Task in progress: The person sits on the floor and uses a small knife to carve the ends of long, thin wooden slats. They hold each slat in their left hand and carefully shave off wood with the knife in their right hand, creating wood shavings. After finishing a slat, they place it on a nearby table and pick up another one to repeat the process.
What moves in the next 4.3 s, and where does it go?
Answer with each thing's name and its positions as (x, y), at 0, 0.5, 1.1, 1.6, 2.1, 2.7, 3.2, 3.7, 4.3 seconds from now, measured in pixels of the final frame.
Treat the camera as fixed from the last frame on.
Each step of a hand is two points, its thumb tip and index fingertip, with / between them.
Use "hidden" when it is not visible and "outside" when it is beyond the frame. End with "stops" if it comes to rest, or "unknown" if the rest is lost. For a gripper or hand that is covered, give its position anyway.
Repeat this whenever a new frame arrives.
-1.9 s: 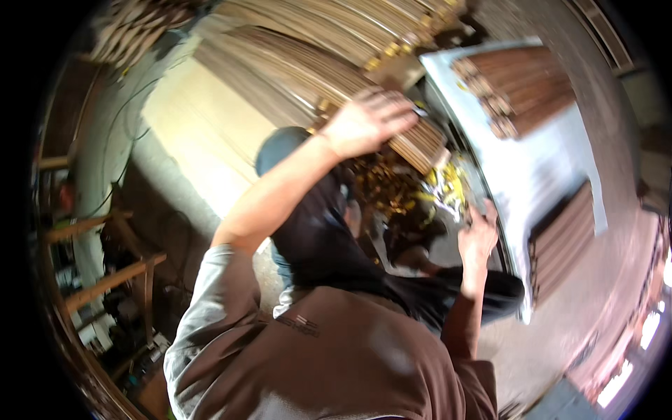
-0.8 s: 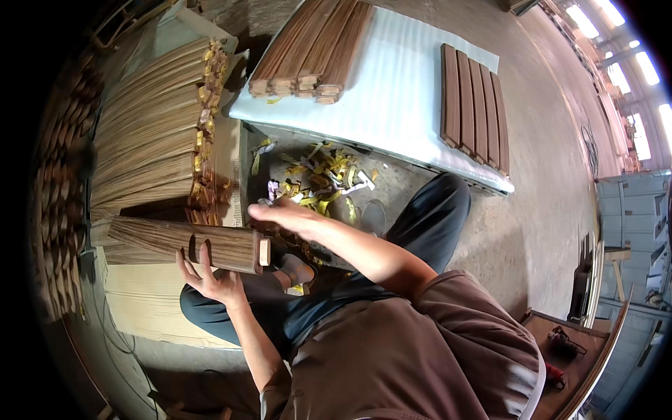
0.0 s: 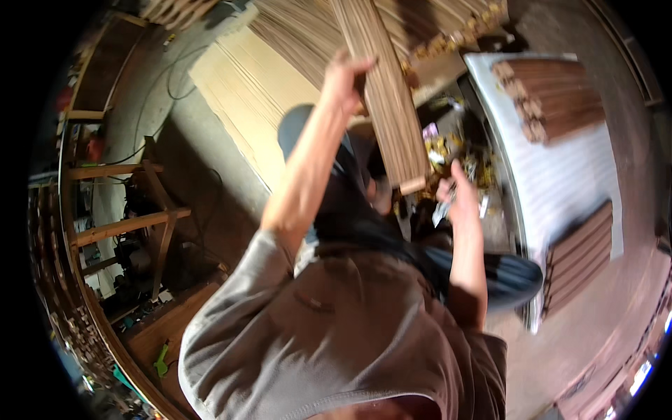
curved wooden slat: (380, 79) (440, 22) (526, 176) (570, 224) (551, 306) (582, 219) stops
small metal utility knife: (443, 206) (494, 196) (561, 188) (550, 261) (525, 328) (572, 230) (569, 232) (567, 195) (480, 185)
left hand: (370, 59)/(361, 45) (417, 67)/(418, 35) (425, 105)/(461, 97) (583, 95)/(586, 97) (435, 146)/(439, 142) (416, 146)/(416, 143) (418, 126)/(420, 122) (310, 78)/(308, 71) (363, 73)/(356, 80)
right hand: (455, 164)/(451, 175) (500, 187)/(505, 176) (533, 190)/(548, 161) (539, 261)/(558, 265) (523, 317)/(523, 328) (571, 218)/(570, 231) (570, 221)/(571, 237) (564, 194)/(567, 202) (486, 196)/(487, 202)

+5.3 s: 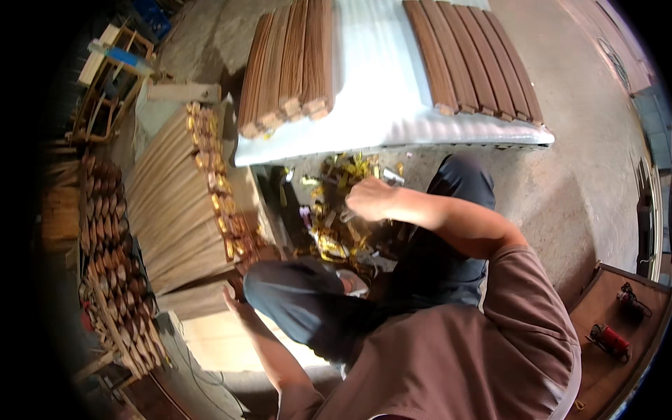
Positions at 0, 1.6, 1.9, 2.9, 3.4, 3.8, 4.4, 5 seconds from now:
curved wooden slat: (205, 299) (211, 342) (213, 349) (217, 354) (220, 359) (222, 350) (226, 340) (221, 352)
small metal utility knife: (349, 214) (280, 253) (274, 279) (264, 288) (263, 298) (304, 315) (282, 321) (295, 286)
yellow tape strip: hidden (273, 277) (267, 296) (275, 302) (276, 309) (287, 301) (274, 335) hidden
left hand: (224, 285)/(230, 274) (246, 301)/(246, 276) (232, 316)/(238, 286) (237, 315)/(241, 295) (240, 320)/(243, 301) (235, 311)/(241, 291) (238, 298)/(245, 283) (235, 316)/(239, 294)
right hand: (370, 200)/(373, 208) (276, 275)/(277, 272) (268, 293)/(268, 288) (267, 296)/(269, 289) (269, 308)/(274, 299) (301, 307)/(300, 308) (282, 333)/(281, 331) (291, 291)/(282, 288)

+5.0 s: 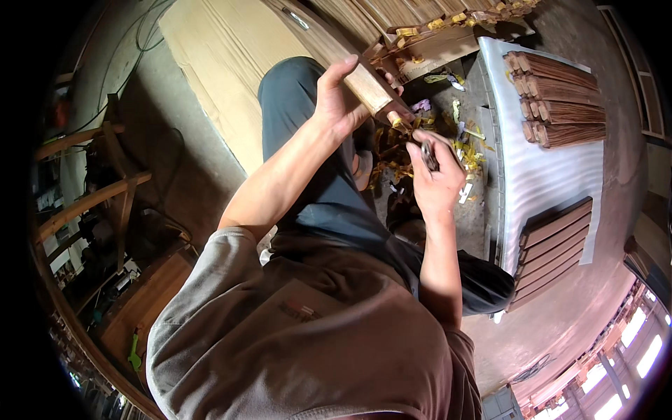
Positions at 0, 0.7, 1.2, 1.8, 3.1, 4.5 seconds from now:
curved wooden slat: (331, 50) (330, 52) (348, 54) (347, 59) (350, 53) (323, 49)
small metal utility knife: (429, 155) (411, 144) (437, 133) (411, 137) (456, 137) (408, 152)
left hand: (353, 57)/(384, 61) (357, 61)/(377, 64) (379, 65)/(386, 66) (386, 74)/(383, 76) (382, 72)/(383, 68) (309, 49)/(363, 53)
right hand: (416, 146)/(422, 135) (411, 140)/(407, 125) (417, 130)/(419, 121) (429, 128)/(415, 118) (424, 126)/(433, 119) (395, 133)/(403, 127)

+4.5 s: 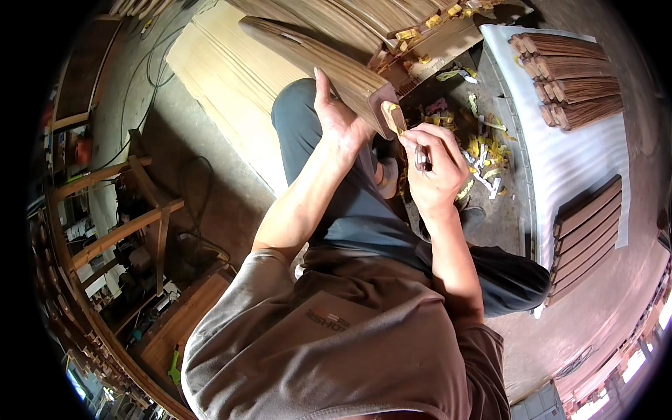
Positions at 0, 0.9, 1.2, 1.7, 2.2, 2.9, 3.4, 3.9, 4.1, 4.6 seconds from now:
small metal utility knife: (422, 157) (427, 140) (410, 156) (413, 148) (451, 140) (439, 142) (460, 129) (409, 146) (403, 155) (432, 106)
yellow tape strip: (390, 107) (390, 107) (390, 107) (390, 107) (390, 107) (390, 107) (390, 107) (381, 113) (373, 115) (384, 113)
left hand: (312, 70)/(366, 64) (317, 71)/(368, 62) (326, 64)/(365, 63) (332, 62)/(365, 61) (326, 63)/(362, 62) (321, 66)/(360, 65) (319, 67)/(358, 67) (330, 67)/(361, 66) stops
right hand: (407, 140)/(414, 133) (408, 132)/(417, 132) (416, 145)/(416, 135) (412, 137)/(415, 135) (415, 136)/(421, 136) (404, 141)/(405, 139) (435, 121)/(433, 121) (420, 134)/(405, 111) (417, 129)/(407, 115) (414, 116)/(414, 112)

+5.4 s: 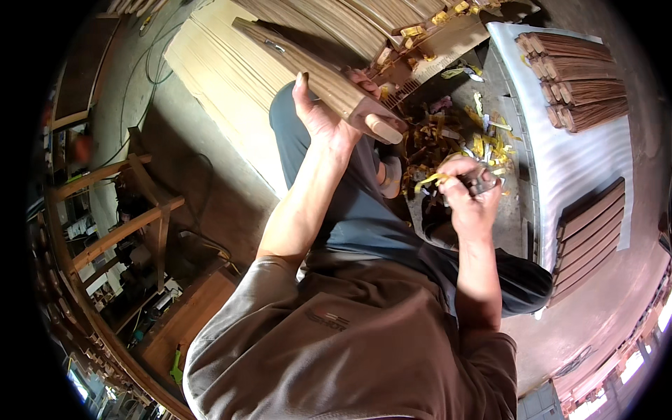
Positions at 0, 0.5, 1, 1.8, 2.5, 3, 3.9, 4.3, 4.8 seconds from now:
curved wooden slat: (310, 71) (301, 77) (313, 57) (364, 45) (431, 77) (438, 93) (436, 90) (457, 30) hidden
small metal utility knife: (478, 184) (465, 150) (443, 136) (591, 222) (516, 131) (489, 126) (478, 175) (567, 214) (592, 216)
left hand: (295, 76)/(349, 65) (275, 84)/(341, 64) (335, 70)/(368, 66) (356, 24)/(372, 28) (449, 70)/(444, 66) (455, 84)/(446, 70) (454, 85)/(449, 79) (473, 29)/(470, 28) unknown
right hand: (444, 172)/(444, 174) (454, 139)/(458, 143) (419, 128)/(433, 94) (586, 213)/(577, 220) (525, 118)/(521, 109) (472, 111)/(472, 114) (478, 172)/(485, 158) (562, 204)/(560, 209) (596, 206)/(597, 194)

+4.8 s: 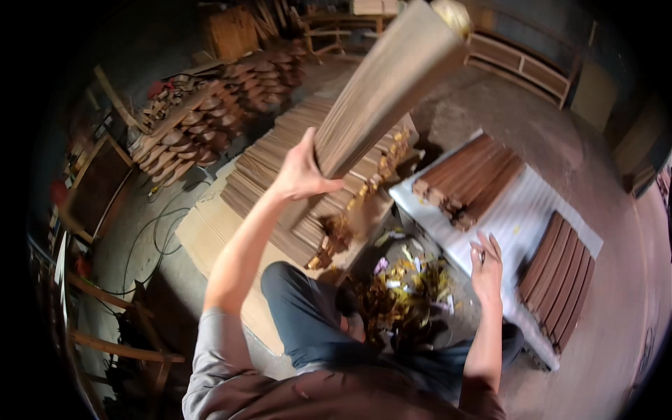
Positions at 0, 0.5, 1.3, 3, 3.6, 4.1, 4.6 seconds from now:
curved wooden slat: (346, 142) (320, 242) (314, 249) (311, 256) (309, 257) (310, 251) (310, 242)
small metal utility knife: (482, 255) (426, 253) (400, 250) (414, 275) (381, 277) (400, 255) hidden
yellow tape strip: (452, 16) (452, 16) (367, 245) (370, 266) (368, 271) (379, 269) (417, 250)
left hand: (337, 181)/(318, 132) (288, 251)/(298, 227) (347, 264)/(356, 229) (336, 274)/(357, 246) (338, 275)/(356, 250) (341, 267)/(352, 237) (343, 256)/(352, 224)
right hand: (476, 247)/(476, 241) (401, 254)/(404, 250) (384, 254)/(386, 254) (398, 270)/(391, 259) (385, 271)/(372, 263) (387, 263)/(387, 267) (419, 274)/(422, 270)

